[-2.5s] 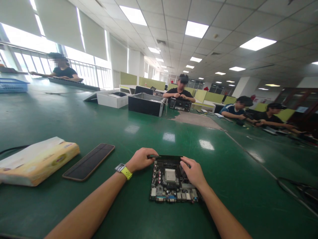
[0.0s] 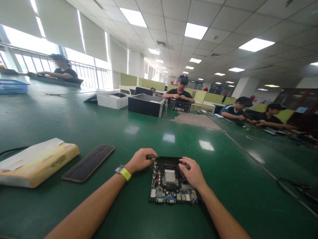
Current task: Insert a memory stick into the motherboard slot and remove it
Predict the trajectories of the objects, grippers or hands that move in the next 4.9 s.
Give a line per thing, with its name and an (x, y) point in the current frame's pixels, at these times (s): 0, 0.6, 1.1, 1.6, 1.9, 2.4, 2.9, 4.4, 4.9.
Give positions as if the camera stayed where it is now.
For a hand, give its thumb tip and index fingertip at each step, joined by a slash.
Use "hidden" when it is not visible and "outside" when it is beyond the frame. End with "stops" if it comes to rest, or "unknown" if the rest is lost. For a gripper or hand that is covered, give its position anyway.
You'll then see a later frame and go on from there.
black motherboard: (173, 183) (173, 183) (182, 183) (181, 182) (180, 181) (232, 161) (233, 162) (177, 186) (177, 186)
left hand: (152, 159)/(157, 159) (152, 159)/(157, 158) (149, 153)/(154, 153) (150, 154)/(154, 153) (149, 154)/(154, 153) (151, 155)/(154, 156) (151, 155)/(154, 156) (157, 162)/(159, 160) (156, 162)/(159, 157)
right hand: (181, 164)/(179, 161) (182, 163)/(180, 163) (148, 196)/(152, 174) (152, 195)/(157, 175) (154, 198)/(157, 177) (216, 159)/(218, 156) (216, 161)/(220, 158) (188, 164)/(188, 159) (185, 168)/(184, 161)

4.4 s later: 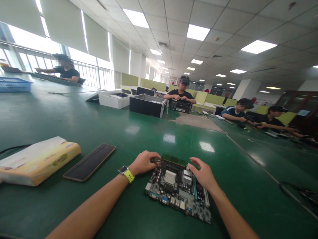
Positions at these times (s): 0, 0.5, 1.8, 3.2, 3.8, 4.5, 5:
right hand: (189, 165)/(189, 160) (187, 169)/(185, 162) (186, 170)/(185, 163) (187, 169)/(184, 165) stops

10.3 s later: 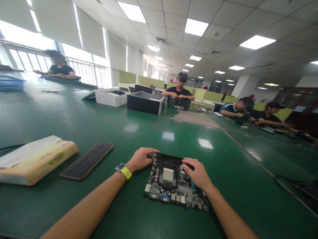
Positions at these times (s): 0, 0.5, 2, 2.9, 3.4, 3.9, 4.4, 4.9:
black motherboard: (175, 183) (175, 183) (238, 157) (171, 184) stops
right hand: (185, 165)/(181, 162) (182, 163)/(180, 159) (223, 159)/(226, 155) (166, 168)/(165, 166) (179, 162)/(177, 160) (181, 159)/(176, 158) stops

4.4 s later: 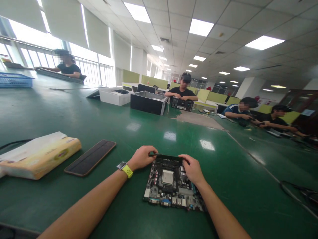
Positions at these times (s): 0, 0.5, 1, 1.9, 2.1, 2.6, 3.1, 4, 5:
black motherboard: (174, 185) (175, 185) (175, 185) (175, 185) (175, 185) (175, 185) (200, 167) (209, 168) (171, 181)
green memory stick: (169, 159) (170, 159) (170, 159) (170, 160) (169, 160) (194, 149) stops
right hand: (185, 160)/(179, 157) (184, 160)/(179, 157) (184, 159)/(179, 155) (184, 161)/(179, 157) (185, 160)/(180, 155) (136, 202)/(140, 177) (170, 175)/(168, 164) (190, 171)/(190, 166) unknown

